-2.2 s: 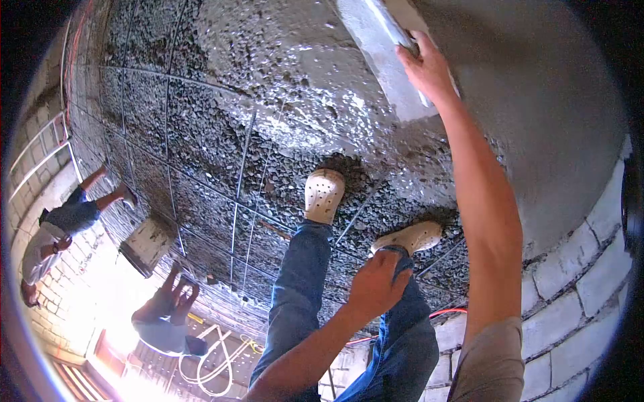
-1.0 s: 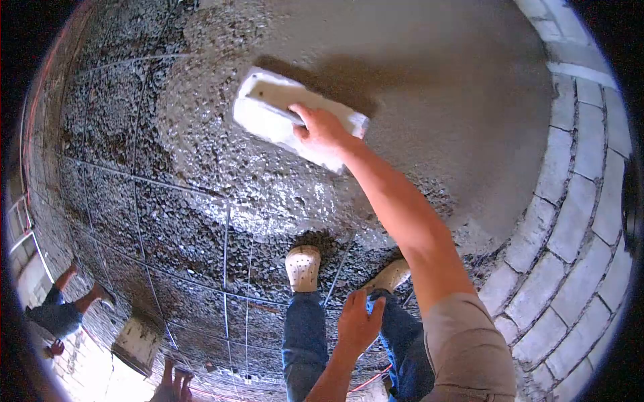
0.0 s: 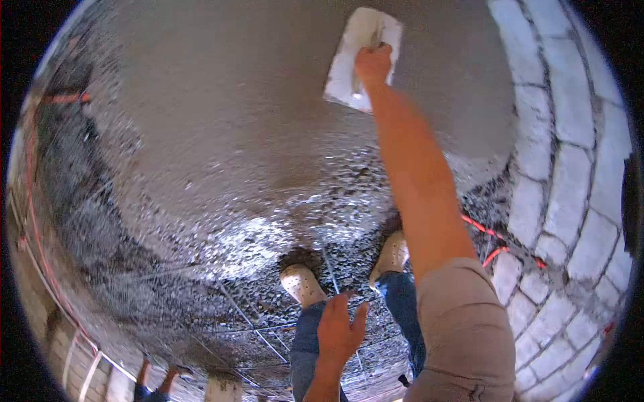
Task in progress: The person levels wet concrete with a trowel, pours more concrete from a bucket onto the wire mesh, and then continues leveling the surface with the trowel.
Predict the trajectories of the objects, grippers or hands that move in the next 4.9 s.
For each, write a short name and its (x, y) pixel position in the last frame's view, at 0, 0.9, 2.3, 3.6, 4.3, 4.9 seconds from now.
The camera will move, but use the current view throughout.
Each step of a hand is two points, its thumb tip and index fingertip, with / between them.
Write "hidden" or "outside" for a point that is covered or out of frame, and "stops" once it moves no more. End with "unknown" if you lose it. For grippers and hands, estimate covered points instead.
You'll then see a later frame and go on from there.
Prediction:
rectangular concrete trowel: (364, 58) (487, 191) (402, 42) (465, 56) (316, 9) (227, 137)
left hand: (363, 307)/(349, 297) (395, 292)/(380, 285) (297, 306)/(275, 293) (220, 354)/(209, 350) (262, 376)/(255, 375) (270, 373)/(257, 375)
right hand: (366, 48)/(383, 47) (492, 186)/(495, 188) (401, 35)/(404, 25) (472, 52)/(471, 54) outside (219, 137)/(208, 120)

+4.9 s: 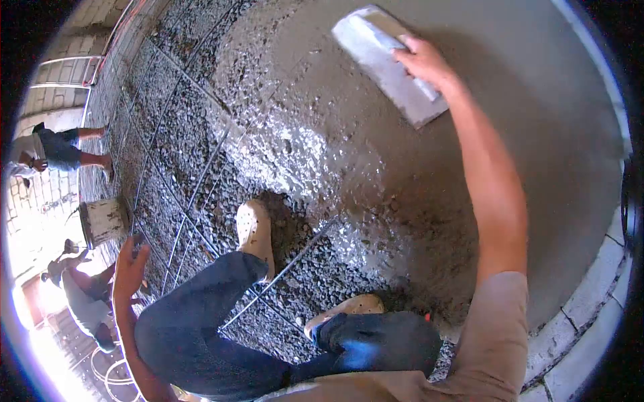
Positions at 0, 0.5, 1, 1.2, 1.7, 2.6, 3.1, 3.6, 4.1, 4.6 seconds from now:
rectangular concrete trowel: (392, 64) (341, 177) (443, 192) (453, 187) (459, 171) (488, 262) (482, 378) outside (494, 358) (523, 325)
left hand: (145, 248)/(135, 235) (178, 212)/(168, 194) (235, 227)/(222, 193) (220, 216)/(207, 185) (212, 196)/(195, 172) (148, 233)/(145, 191) outside/(233, 372) outside/(252, 370) outside/(318, 387) (320, 383)/(317, 361)
right hand: (392, 54)/(396, 40) (342, 180)/(337, 158) (453, 213)/(451, 187) (465, 208)/(467, 183) (465, 193)/(469, 169) (484, 274)/(499, 251) (476, 384)/(482, 380) outside (489, 365)/(489, 366) (526, 325)/(524, 330)

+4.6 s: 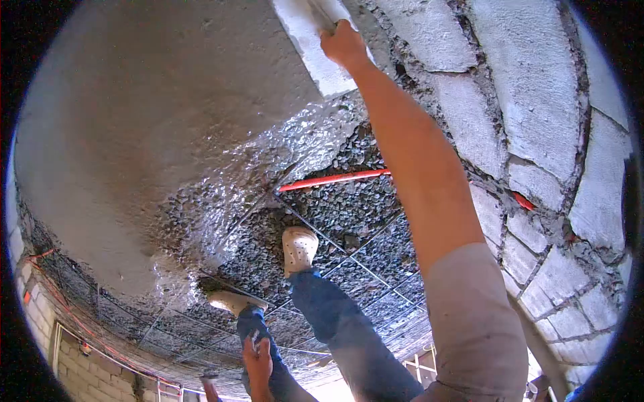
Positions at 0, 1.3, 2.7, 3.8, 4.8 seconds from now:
rectangular concrete trowel: (324, 35) (433, 256) (475, 271) (490, 267) (483, 254)
left hand: (266, 341)/(254, 332) (258, 370)/(245, 358) (331, 393)/(322, 390) (371, 398)/(367, 398) (375, 385)/(370, 386)
right hand: (321, 32)/(342, 27) (435, 265)/(440, 259) (472, 278)/(471, 279) (489, 275)/(488, 273) (480, 305)/(481, 296)

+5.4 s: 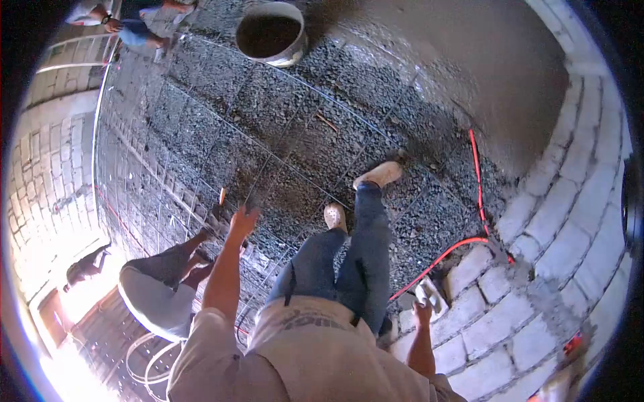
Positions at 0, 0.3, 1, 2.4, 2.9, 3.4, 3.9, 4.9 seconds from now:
plastic bucket with yellow label: (272, 35) (272, 35) (272, 35) (373, 69) (461, 200) (471, 205) (486, 203) (481, 190)
left hand: (257, 214)/(249, 210) (234, 180)/(228, 184) (228, 49)/(238, 56) (324, 22)/(330, 48) (464, 158)/(451, 172) (489, 171)/(470, 174) (494, 209)/(496, 205) (513, 211)/(513, 203)
right hand: (415, 301)/(423, 298) (442, 217)/(443, 216) (297, 47)/(302, 59) (406, 106)/(391, 114) (458, 243)/(448, 236) (476, 236)/(466, 230) (486, 223)/(474, 218) (448, 217)/(437, 210)

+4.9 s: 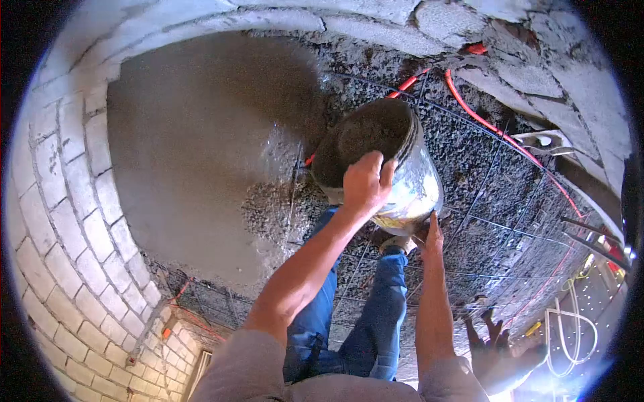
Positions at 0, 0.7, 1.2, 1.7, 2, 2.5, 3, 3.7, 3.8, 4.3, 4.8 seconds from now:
plastic bucket with yellow label: (380, 166) (437, 130) (433, 88) (445, 73) (454, 99) (412, 134) (419, 146) (417, 180) (405, 194) (312, 302) (345, 342)
left hand: (395, 162)/(378, 170) (286, 95)/(289, 114) (245, 119)/(256, 121) (269, 153)/(286, 138) (285, 190)/(301, 169) (326, 182)/(332, 178) (334, 172)/(334, 171) (345, 212)/(344, 210) (330, 248)/(331, 246) (313, 374)/(313, 373) (329, 373)/(331, 374)
right hand: (434, 215)/(428, 217) (479, 239)/(490, 248) (468, 280)/(492, 282) (488, 342)/(513, 349) (518, 326)/(531, 323) (423, 234)/(428, 225) (412, 233)/(427, 219) (453, 237)/(461, 220) (440, 258)/(446, 244) (372, 324)/(372, 310) (365, 324)/(366, 318)

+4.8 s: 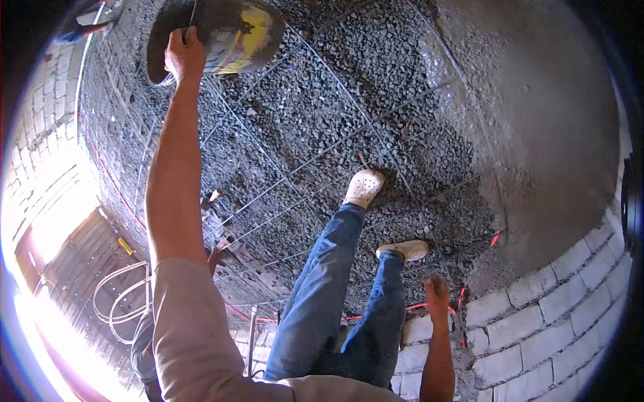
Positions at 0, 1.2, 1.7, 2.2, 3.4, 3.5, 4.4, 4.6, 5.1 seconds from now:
rectangular concrete trowel: (389, 336) (389, 336) (389, 336) (389, 336) (389, 336) (387, 336) (457, 325) (480, 322) (486, 294)
left hand: (199, 28)/(190, 31) (485, 383)/(500, 371) (458, 321)/(447, 315) (470, 318)/(464, 306) (421, 303)/(419, 289) (419, 302)/(417, 289) (473, 321)/(471, 314) (495, 301)/(490, 296) (507, 276)/(503, 270)
right hand: (428, 281)/(430, 279) (421, 325)/(424, 321) (447, 353)/(457, 350) (396, 335)/(394, 331) (386, 340)/(383, 336) (385, 337)/(385, 332) (450, 328)/(453, 326) (471, 330)/(474, 329) (482, 299)/(476, 297)

